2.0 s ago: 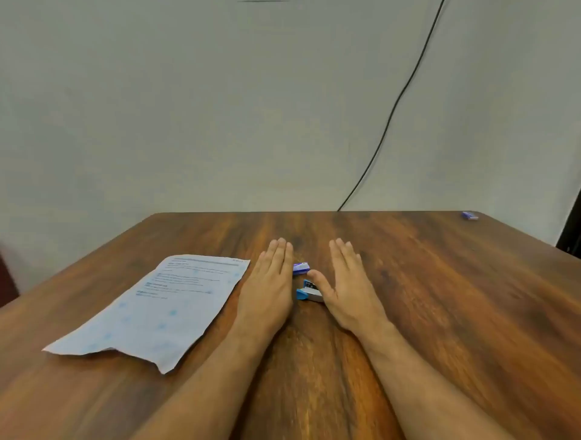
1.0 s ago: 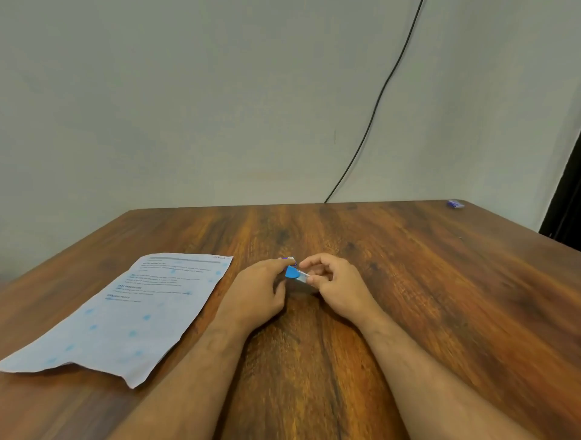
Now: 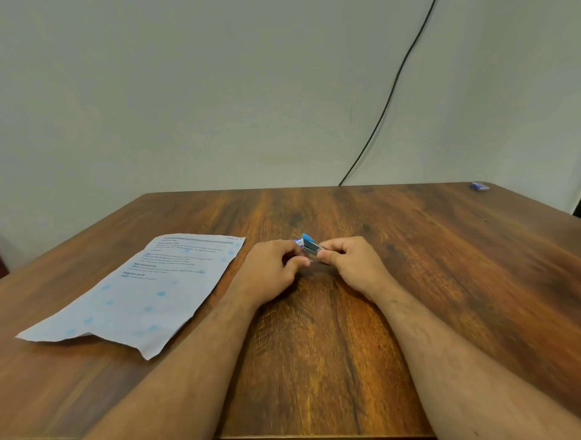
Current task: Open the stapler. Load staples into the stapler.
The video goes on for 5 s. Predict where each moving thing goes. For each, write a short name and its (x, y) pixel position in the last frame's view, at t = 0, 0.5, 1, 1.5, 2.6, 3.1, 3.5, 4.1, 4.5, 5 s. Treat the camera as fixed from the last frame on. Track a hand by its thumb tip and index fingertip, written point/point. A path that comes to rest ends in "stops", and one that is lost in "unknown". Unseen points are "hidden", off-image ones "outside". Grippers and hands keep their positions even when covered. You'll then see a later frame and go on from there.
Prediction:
small blue and metal stapler: (313, 249) (333, 254) (329, 261) (341, 239) (325, 250) (331, 255) (328, 256) (326, 258) (311, 259) (319, 255)
left hand: (306, 257)/(307, 260) (304, 260)/(303, 264) (288, 237)/(291, 231) (331, 227)/(333, 205) (316, 232)/(320, 227) (293, 246)/(299, 245) (287, 255)/(292, 253) (290, 258)/(293, 252) (295, 257)/(298, 254) (302, 261)/(304, 256)
right hand: (319, 250)/(311, 251) (331, 234)/(329, 229) (346, 237)/(336, 229) (337, 237)/(329, 229) (324, 242)/(320, 232) (342, 243)/(355, 218) (352, 239)/(358, 228) (350, 246)/(336, 251) (315, 247)/(315, 249) (302, 248)/(316, 261)

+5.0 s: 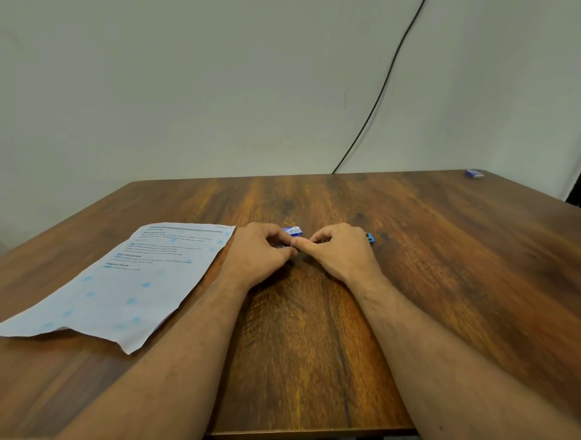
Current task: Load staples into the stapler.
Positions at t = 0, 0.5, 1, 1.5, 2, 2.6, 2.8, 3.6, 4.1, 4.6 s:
left hand: (293, 249)/(296, 244) (297, 253)/(296, 245) (297, 254)/(294, 249) (294, 254)/(293, 248) (288, 245)/(288, 240) (282, 232)/(275, 220) (282, 233)/(277, 222) (287, 236)/(280, 221) (281, 235)/(275, 221) (275, 231)/(275, 222)
right hand: (293, 235)/(308, 249) (296, 240)/(305, 248) (307, 242)/(299, 245) (310, 242)/(312, 244) (330, 238)/(313, 237) (317, 234)/(302, 231) (316, 233)/(301, 231) (320, 238)/(291, 231) (314, 243)/(286, 229) (317, 239)/(294, 234)

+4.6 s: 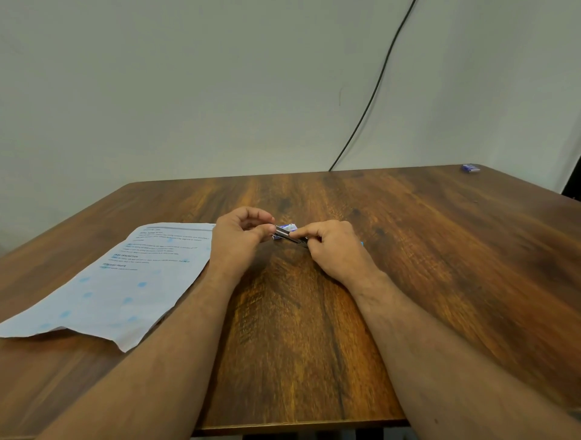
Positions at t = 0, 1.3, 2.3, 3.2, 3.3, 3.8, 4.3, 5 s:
small blue and metal stapler: (300, 239) (301, 230) (297, 245) (291, 247) stops
blue and white staple box: (287, 230) (287, 230) (287, 230) (287, 233) (277, 233) (277, 235) (269, 238) (268, 212)
left hand: (271, 229)/(270, 220) (284, 239)/(290, 219) (279, 230)/(289, 233) (283, 230)/(287, 227) (277, 230)/(280, 225) (273, 230)/(277, 225) (283, 231)/(288, 232) (260, 227)/(279, 221)
right hand: (312, 236)/(290, 231) (313, 233)/(310, 224) (310, 231)/(304, 229) (302, 250)/(296, 253) (304, 251)/(296, 250) (299, 250)/(296, 252) (302, 250)/(296, 251) (313, 242)/(305, 244)

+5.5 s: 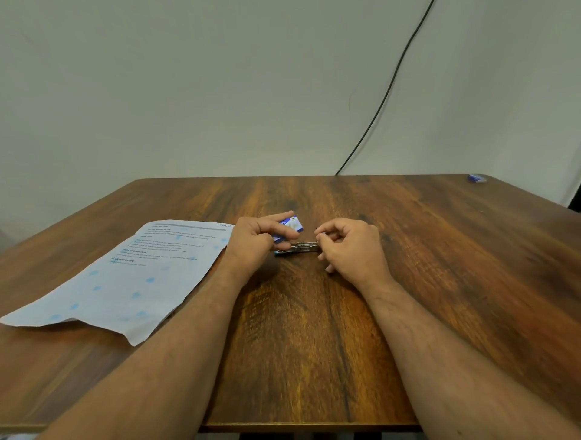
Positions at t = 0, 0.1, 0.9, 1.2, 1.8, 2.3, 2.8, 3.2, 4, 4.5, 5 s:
blue and white staple box: (289, 227) (293, 231) (296, 240) (294, 240) (299, 227) (295, 234) (294, 234) (296, 237) (289, 229) (291, 235) (293, 238)
left hand: (275, 245)/(298, 236) (280, 242)/(301, 236) (286, 240)/(298, 234) (312, 252)/(307, 231) (306, 236)/(285, 213) (301, 241)/(299, 225) (298, 235)/(297, 224) (301, 238)/(300, 227) (289, 226)/(292, 221) (294, 233)/(296, 226) (298, 238)/(299, 230)
right hand: (322, 235)/(315, 236) (321, 233)/(317, 233) (315, 236)/(313, 231) (314, 237)/(311, 233) (316, 237)/(315, 233) (313, 241)/(312, 237) (316, 236)/(313, 233) (323, 223)/(314, 214) (322, 225)/(311, 219) (320, 233)/(314, 226) (317, 239)/(306, 235)

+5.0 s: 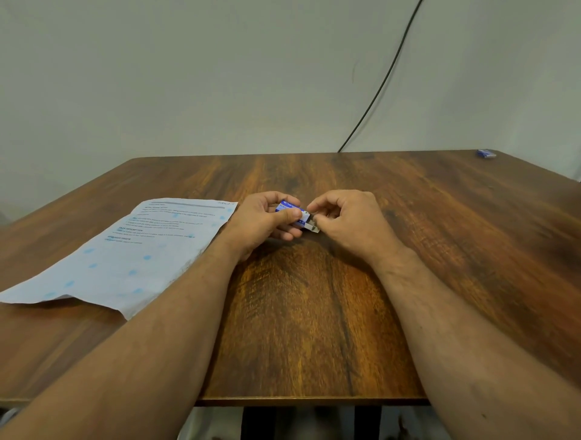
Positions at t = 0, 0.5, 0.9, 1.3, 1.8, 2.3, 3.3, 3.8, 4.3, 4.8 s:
right hand: (319, 214)/(307, 210) (315, 212)/(312, 211) (326, 217)/(305, 217) (315, 216)/(305, 218) (309, 217)/(308, 223) (308, 218)/(306, 223) (311, 212)/(313, 216) (314, 207)/(316, 210) (309, 204)/(300, 200) (309, 215)/(299, 208)

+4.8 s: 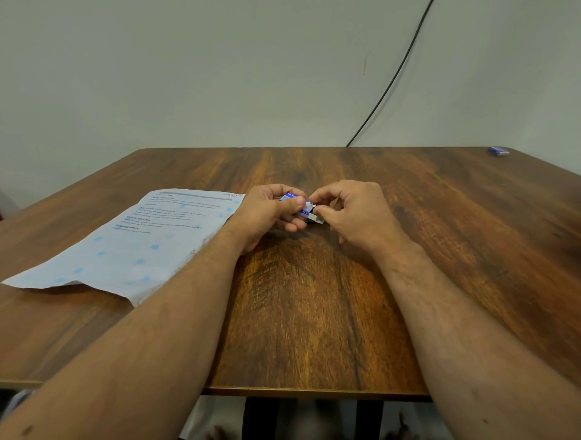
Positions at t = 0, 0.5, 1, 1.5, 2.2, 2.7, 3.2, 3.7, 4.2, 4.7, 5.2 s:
blue and white staple box: (299, 205) (299, 206) (289, 192) (291, 193) (294, 195) (290, 190) (291, 191) (291, 189) (278, 180) (275, 191) (291, 194)
left hand: (300, 203)/(304, 199) (301, 204)/(305, 200) (289, 190)/(293, 186) (300, 197)/(299, 184) (292, 191)/(300, 186) (295, 199)/(299, 182) (291, 192)/(298, 182) (288, 189)/(297, 180) (282, 185)/(279, 172) (275, 189)/(273, 180) (286, 194)/(277, 188)
right hand: (317, 207)/(308, 201) (318, 209)/(311, 207) (324, 190)/(319, 184) (326, 190)/(317, 183) (321, 197)/(312, 194) (320, 190)/(313, 184) (313, 195)/(307, 189) (314, 196)/(310, 189) (323, 191)/(317, 184) (317, 194)/(311, 187) (320, 198)/(312, 191)

